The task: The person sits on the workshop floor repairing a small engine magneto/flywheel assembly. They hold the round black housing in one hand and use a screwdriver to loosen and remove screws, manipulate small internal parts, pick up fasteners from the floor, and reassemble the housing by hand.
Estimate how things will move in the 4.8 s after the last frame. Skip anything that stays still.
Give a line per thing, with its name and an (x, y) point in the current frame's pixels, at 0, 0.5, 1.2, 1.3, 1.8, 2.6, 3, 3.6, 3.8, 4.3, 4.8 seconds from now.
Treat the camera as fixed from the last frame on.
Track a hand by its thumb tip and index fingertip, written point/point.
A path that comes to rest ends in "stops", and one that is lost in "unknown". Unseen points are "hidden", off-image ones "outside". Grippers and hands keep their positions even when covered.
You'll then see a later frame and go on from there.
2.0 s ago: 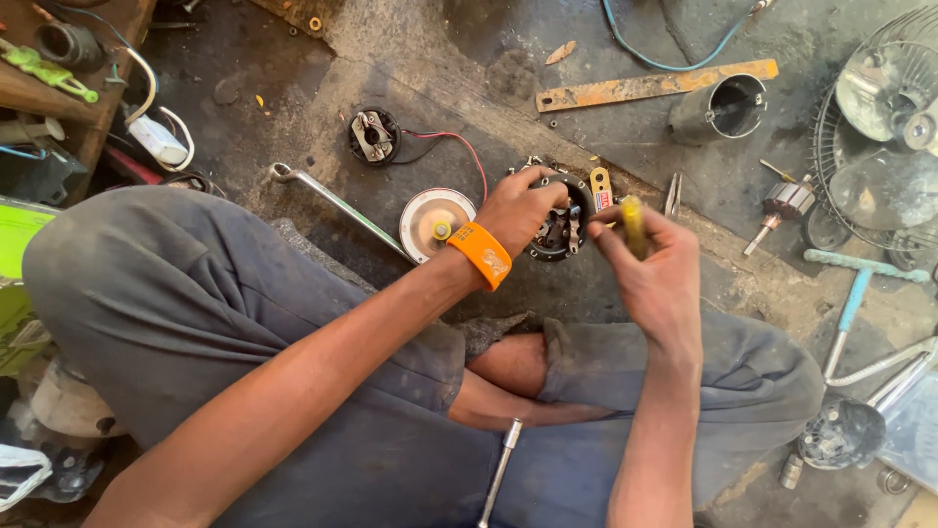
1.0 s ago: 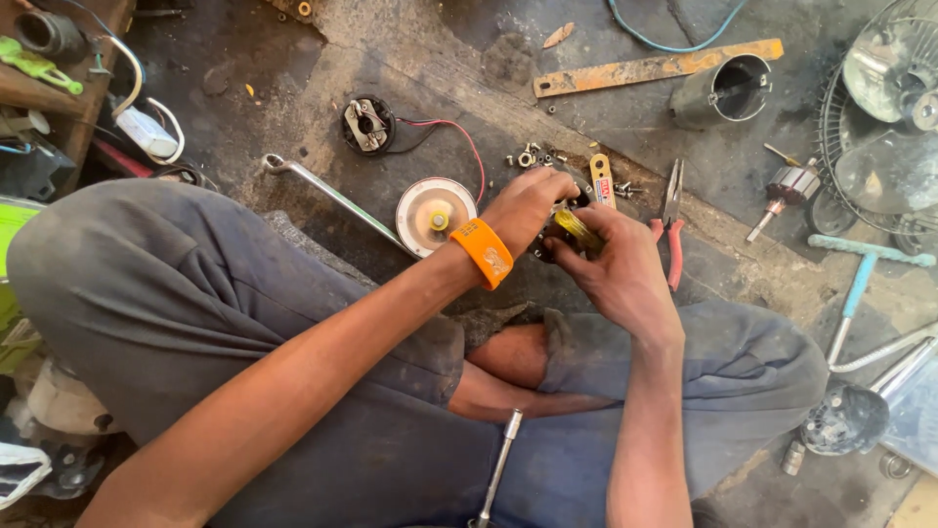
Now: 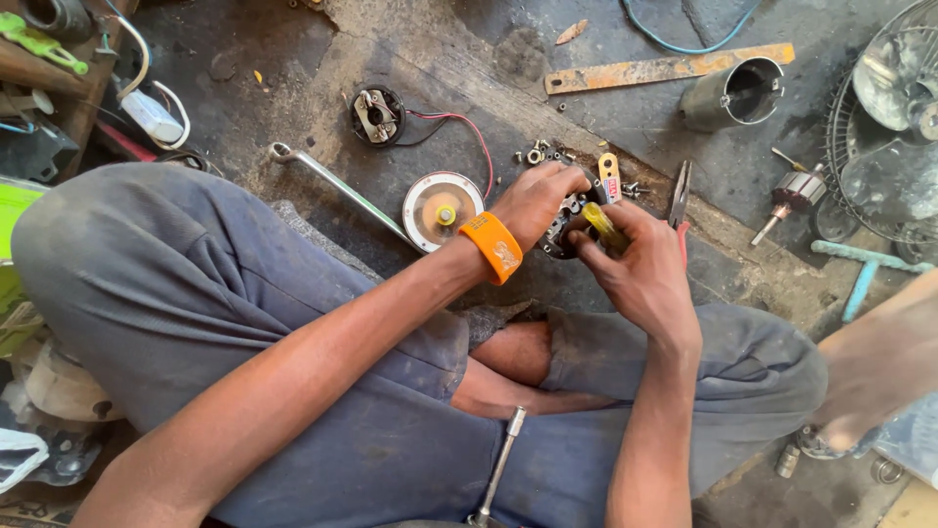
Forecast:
yellow-handled screwdriver: (599, 224) (598, 230) (626, 221) (619, 220) (607, 222) (602, 221) (607, 221) (590, 229) stops
left hand: (575, 188)/(583, 188) (579, 201)/(585, 198) (585, 233)/(593, 176) (582, 236)/(588, 175) (576, 239)/(584, 176) (574, 241)/(581, 179) (579, 237)/(583, 183) (578, 249)/(578, 194) (576, 252)/(577, 201) (577, 250)/(581, 198) (570, 244)/(577, 198)
right hand: (578, 243)/(584, 230) (575, 242)/(589, 225) (584, 229)/(600, 205) (578, 229)/(597, 201) (575, 233)/(597, 201) (569, 236)/(588, 200) (570, 236)/(584, 202) (563, 252)/(577, 206) (564, 255)/(576, 199) (567, 248)/(580, 198) (562, 247)/(572, 199)

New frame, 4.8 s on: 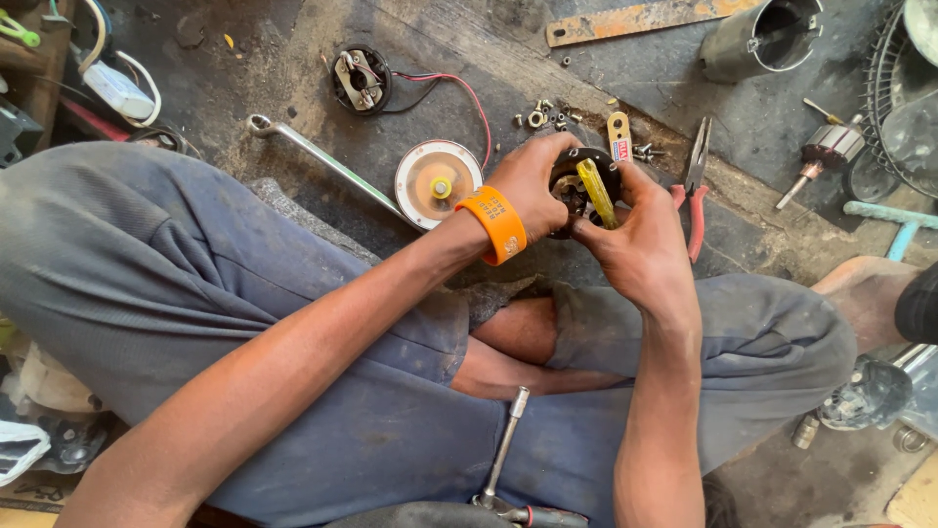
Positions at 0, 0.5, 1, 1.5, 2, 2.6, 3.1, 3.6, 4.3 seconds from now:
round black housing with metal contacts: (585, 192) (578, 189) (568, 173) (572, 165) (571, 160) (577, 139) (583, 129) (585, 115) (588, 110)
yellow-handled screwdriver: (596, 195) (610, 196) (649, 186) (624, 189) (638, 189) (629, 205) (650, 182) stops
small metal screw: hidden hidden hidden hidden hidden (574, 215) (593, 197) (619, 174) (622, 177)
left hand: (576, 213)/(583, 163) (585, 215)/(582, 166) (571, 171)/(575, 142) (572, 166)/(584, 130) (591, 132)/(594, 131) (585, 92)/(589, 98) (588, 78)/(594, 90) (577, 40)/(586, 64) (550, 19)/(593, 55)
right hand: (566, 218)/(577, 164) (581, 214)/(583, 169) (608, 199)/(619, 171) (599, 211)/(600, 179) (635, 190)/(640, 186) (627, 200)/(642, 185) (573, 219)/(581, 209) (640, 189)/(628, 171) (638, 193)/(630, 177)

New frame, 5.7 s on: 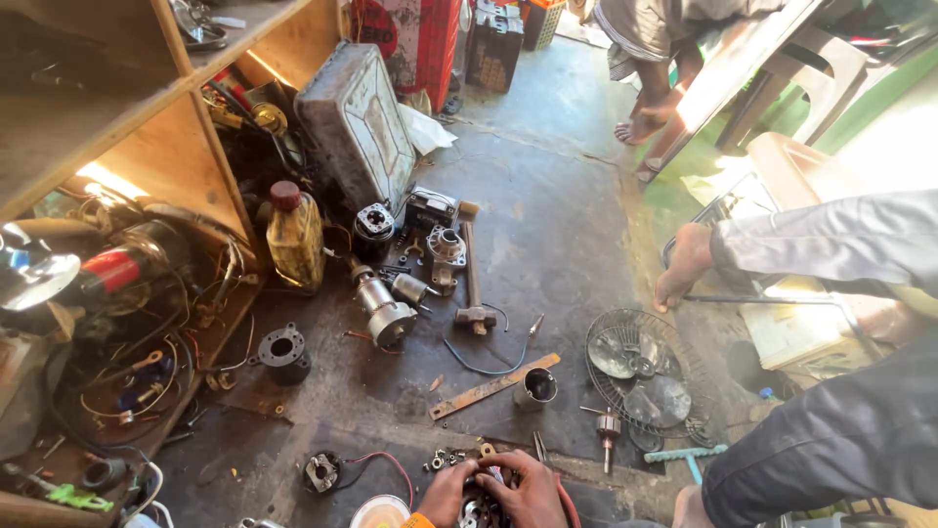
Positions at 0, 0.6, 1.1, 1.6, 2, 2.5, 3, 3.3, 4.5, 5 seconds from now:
round black housing with metal contacts: (484, 506) (488, 519) (488, 513) (490, 513) (485, 508) (480, 503) (478, 498) (478, 499) (474, 489) (473, 488)
small metal screw: hidden hidden hidden hidden (539, 492) (535, 490) hidden hidden (481, 516) (479, 511)
left hand: (477, 450)/(500, 455) (479, 467)/(492, 486) (476, 468)/(493, 476) (481, 473)/(496, 478) (490, 494)/(498, 475) (486, 495)/(494, 472) (484, 495)/(491, 467) (484, 492)/(490, 465) (457, 454)/(478, 456) (461, 451)/(480, 453)
right hand: (479, 480)/(484, 461) (492, 487)/(494, 474) outside/(488, 524) outside/(485, 526) (535, 500)/(516, 488) (537, 488)/(520, 480) (519, 516)/(510, 508) (515, 520)/(506, 512) (490, 514)/(486, 508) (489, 511)/(486, 502)

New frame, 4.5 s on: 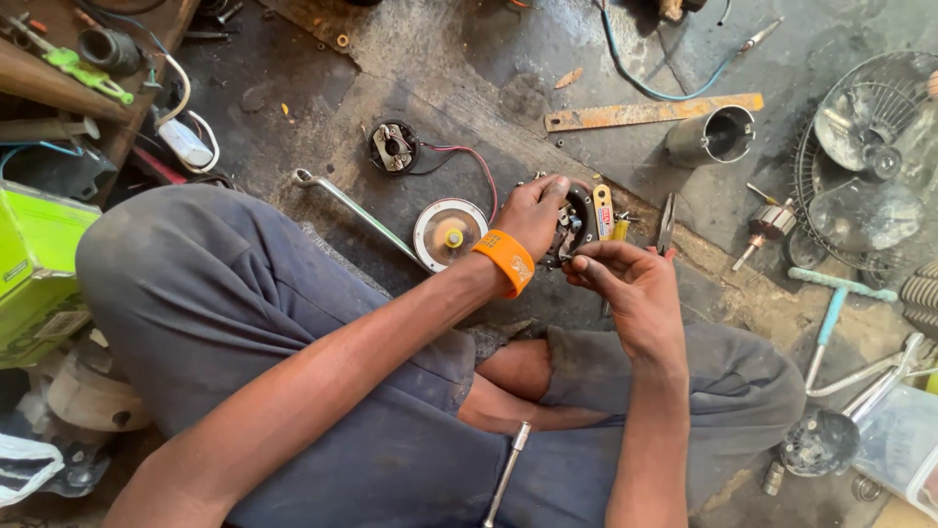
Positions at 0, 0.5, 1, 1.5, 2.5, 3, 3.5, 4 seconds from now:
round black housing with metal contacts: (566, 224) (567, 224) (569, 224) (571, 224) (572, 227) (570, 226) (569, 229) (605, 231)
left hand: (561, 180)/(584, 191) (569, 178)/(590, 189) (570, 208)/(590, 189) (562, 229)/(596, 192) (563, 226)/(598, 195) (565, 227)/(597, 192) (582, 211)/(596, 193) (604, 238)/(608, 209)
right hand: (581, 261)/(578, 253) (582, 258)/(581, 247) (586, 260)/(589, 248) (582, 266)/(587, 249) (578, 279)/(575, 254) (579, 275)/(575, 253) (592, 262)/(584, 249) (648, 238)/(646, 225)

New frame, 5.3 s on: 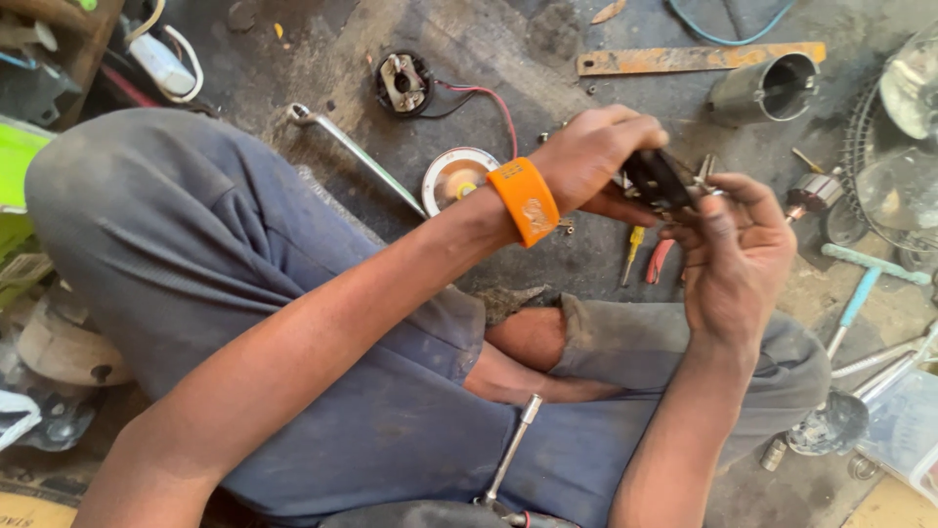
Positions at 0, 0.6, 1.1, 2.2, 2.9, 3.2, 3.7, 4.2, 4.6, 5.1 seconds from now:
round black housing with metal contacts: (660, 180) (647, 180) (672, 171) (648, 198) (590, 150) (603, 151) (663, 201) (650, 209) (651, 211) (632, 212)
small metal screw: (708, 191) (692, 191) hidden (700, 192) (651, 204) (635, 208) hidden hidden hidden hidden
left hand: (661, 135)/(660, 145) (623, 137)/(653, 136) (666, 159)/(694, 107) (646, 225)/(683, 199) (601, 150)/(605, 136) (616, 150)/(621, 130) (653, 240)/(732, 195) (691, 260)/(717, 203) (685, 272)/(710, 221) (644, 235)/(679, 220)
right hand: (715, 198)/(716, 181) (694, 207)/(703, 186) (720, 212)/(733, 191) (708, 202)/(708, 183) (676, 207)/(668, 196) (653, 203)/(633, 201) (696, 201)/(668, 181) (701, 205)/(667, 181) (701, 206)/(668, 184) (673, 198)/(646, 177)

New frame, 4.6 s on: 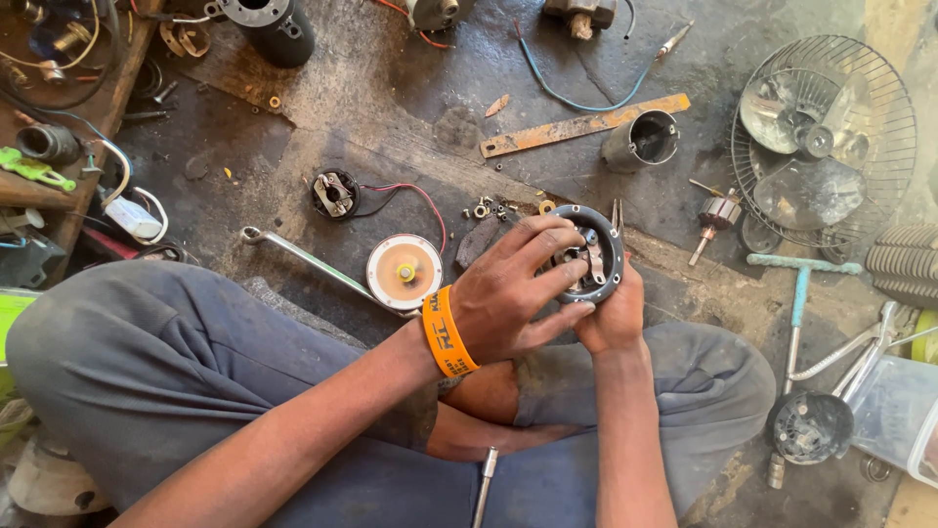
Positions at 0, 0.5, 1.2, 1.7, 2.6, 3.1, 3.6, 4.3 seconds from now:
round black housing with metal contacts: (579, 255) (559, 259) (553, 277) (557, 271) (556, 270) (555, 274) (552, 276) (562, 268)
left hand: (584, 311)/(589, 264) (548, 284)/(571, 266) (543, 301)/(538, 293) (544, 297)/(554, 283) (548, 299)/(558, 282) (546, 304)/(555, 290) (544, 308)/(550, 297) (559, 300)/(574, 281)
right hand: (621, 242)/(586, 229) (591, 241)/(562, 228) (574, 247)/(553, 244) (578, 246)/(556, 242) (580, 246)/(559, 243) (578, 247)/(555, 243) (577, 247)/(554, 245) (585, 248)/(556, 241)

